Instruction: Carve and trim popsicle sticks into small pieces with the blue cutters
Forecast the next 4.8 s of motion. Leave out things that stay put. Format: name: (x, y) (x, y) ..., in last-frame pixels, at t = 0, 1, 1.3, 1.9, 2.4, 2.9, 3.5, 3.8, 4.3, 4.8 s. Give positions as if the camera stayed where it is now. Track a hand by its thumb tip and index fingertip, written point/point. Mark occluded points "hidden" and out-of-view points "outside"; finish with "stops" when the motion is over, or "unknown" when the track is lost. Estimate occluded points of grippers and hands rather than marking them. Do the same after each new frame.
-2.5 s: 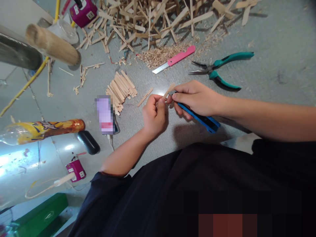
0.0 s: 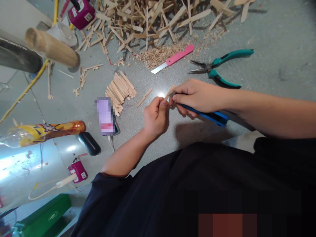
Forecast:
blue utility cutter: (200, 113) (203, 110) (204, 109) (201, 111) (204, 108) (200, 113) (195, 109) (195, 112) stops
right hand: (162, 102)/(173, 108) (164, 103)/(172, 108) (165, 103)/(173, 109) (164, 102)/(174, 107) (166, 102)/(173, 108) (162, 99)/(172, 105) (162, 90)/(170, 99) (160, 96)/(170, 103) (163, 92)/(172, 99) (164, 96)/(172, 102)

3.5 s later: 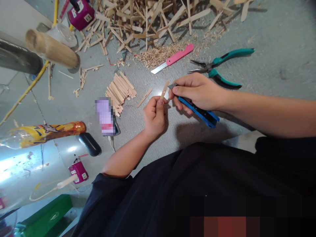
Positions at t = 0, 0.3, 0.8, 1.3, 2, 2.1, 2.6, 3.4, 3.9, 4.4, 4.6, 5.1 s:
blue utility cutter: (196, 109) (195, 111) (194, 110) (196, 111) (198, 111) (198, 111) (197, 115) (195, 112) (194, 110) (193, 114) (192, 115) (192, 111)
left hand: (163, 98)/(167, 103) (163, 98)/(167, 102) (164, 98)/(168, 103) (164, 98)/(167, 103) (165, 98)/(168, 102) (165, 99)/(168, 103) (167, 101)/(170, 106) (164, 97)/(167, 104) (162, 96)/(162, 109) (153, 87)/(162, 111) (155, 88)/(163, 112) (164, 92)/(165, 111)
right hand: (162, 90)/(171, 99) (161, 96)/(170, 103) (163, 92)/(172, 99) (165, 96)/(172, 102) (164, 97)/(171, 103) (164, 97)/(171, 103) (162, 98)/(171, 105) (161, 97)/(170, 104) (161, 97)/(172, 104) (161, 100)/(178, 107) (162, 101)/(178, 106) (165, 100)/(180, 104)

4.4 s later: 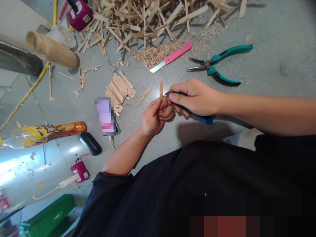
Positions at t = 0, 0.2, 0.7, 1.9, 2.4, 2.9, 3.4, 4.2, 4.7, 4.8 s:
blue utility cutter: (192, 112) (191, 113) (191, 109) (203, 108) (200, 109) (195, 107) (194, 110) (192, 109) (190, 115) (190, 114)
wooden popsicle stick: (161, 90) (163, 90) (165, 90) (169, 90) (167, 89) (168, 91) (167, 90) (161, 89) (165, 90) (165, 90)
left hand: (151, 86)/(162, 110) (154, 86)/(162, 110) (162, 90)/(165, 110) (166, 87)/(160, 109) (165, 88)/(162, 110) (164, 88)/(161, 109) (163, 86)/(161, 108) (159, 92)/(159, 105) (163, 95)/(162, 105) unknown
right hand: (160, 99)/(176, 106) (161, 100)/(177, 104) (164, 98)/(179, 102) (163, 99)/(180, 104) (162, 97)/(178, 104) (160, 85)/(174, 95) (160, 93)/(176, 100) (161, 88)/(174, 96) (159, 99)/(172, 105) (159, 101)/(174, 106)

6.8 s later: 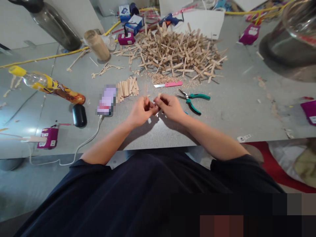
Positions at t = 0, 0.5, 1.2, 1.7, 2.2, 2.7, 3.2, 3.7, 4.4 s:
wooden popsicle stick: (153, 103) (153, 101) (157, 105) (157, 108) (156, 103) (155, 104) (155, 107) (157, 112) (156, 105)
left hand: (156, 109)/(145, 105) (153, 104)/(151, 114) (155, 113)/(155, 115) (156, 115)/(155, 117) (151, 102)/(149, 112) (156, 106)/(150, 112) (157, 109)/(150, 116) (158, 115)/(151, 119) (156, 108)/(149, 113)
right hand: (152, 98)/(157, 105) (152, 101)/(155, 111) (155, 106)/(158, 115) (152, 109)/(159, 117) (155, 105)/(156, 111) (157, 108)/(156, 112) (156, 110)/(154, 115) (157, 114)/(158, 119) (160, 109)/(159, 112)

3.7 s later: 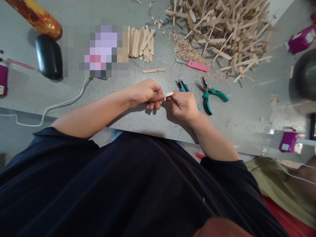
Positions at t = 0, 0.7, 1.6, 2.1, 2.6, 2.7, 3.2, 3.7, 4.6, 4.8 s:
teal-handled pliers: (208, 93) (208, 93) (208, 93) (208, 93) (220, 76) (201, 84) (179, 95) (182, 96) (179, 100) (181, 101)
wooden popsicle stick: (168, 95) (171, 86) (171, 98) (167, 84) (166, 75) (165, 72) (171, 73) (170, 76) (172, 83) (174, 80)
left hand: (170, 100)/(159, 101) (172, 90)/(160, 93) (162, 97)/(165, 100) (166, 73)/(164, 84) (162, 77)/(159, 76) (163, 71)/(157, 73) (164, 75)/(156, 72) (161, 73)/(156, 74) (169, 89)/(160, 86) (171, 86)/(158, 85)
right hand: (167, 98)/(164, 104) (173, 93)/(168, 96) (176, 89)/(182, 87) (194, 96)/(208, 90) (214, 68)/(208, 80) (205, 73)/(192, 81) (171, 103)/(167, 93) (177, 102)/(169, 90) (172, 111)/(168, 106) (173, 110)/(169, 104)

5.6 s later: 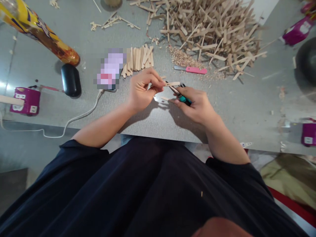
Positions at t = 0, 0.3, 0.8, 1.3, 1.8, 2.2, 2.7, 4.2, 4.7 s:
teal-handled pliers: (182, 97) (183, 99) (181, 100) (181, 101) (182, 99) (185, 91) (184, 91) (185, 94) (182, 96)
wooden popsicle stick: (172, 84) (173, 86) (169, 88) (170, 90) (171, 83) (170, 76) (169, 80) (177, 85) (176, 89)
left hand: (169, 89)/(160, 89) (168, 84)/(153, 87) (167, 90)/(158, 90) (169, 90)/(161, 89) (171, 78)/(157, 96) (167, 80)/(162, 94) (172, 82)/(166, 96) (170, 80)/(161, 84) (173, 83)/(161, 87)
right hand: (175, 101)/(170, 95) (176, 104)/(171, 100) (173, 104)/(170, 103) (172, 106)/(177, 107) (174, 101)/(175, 100) (180, 93)/(180, 89) (179, 93)/(178, 89) (178, 94)/(178, 95) (177, 96)/(176, 93)

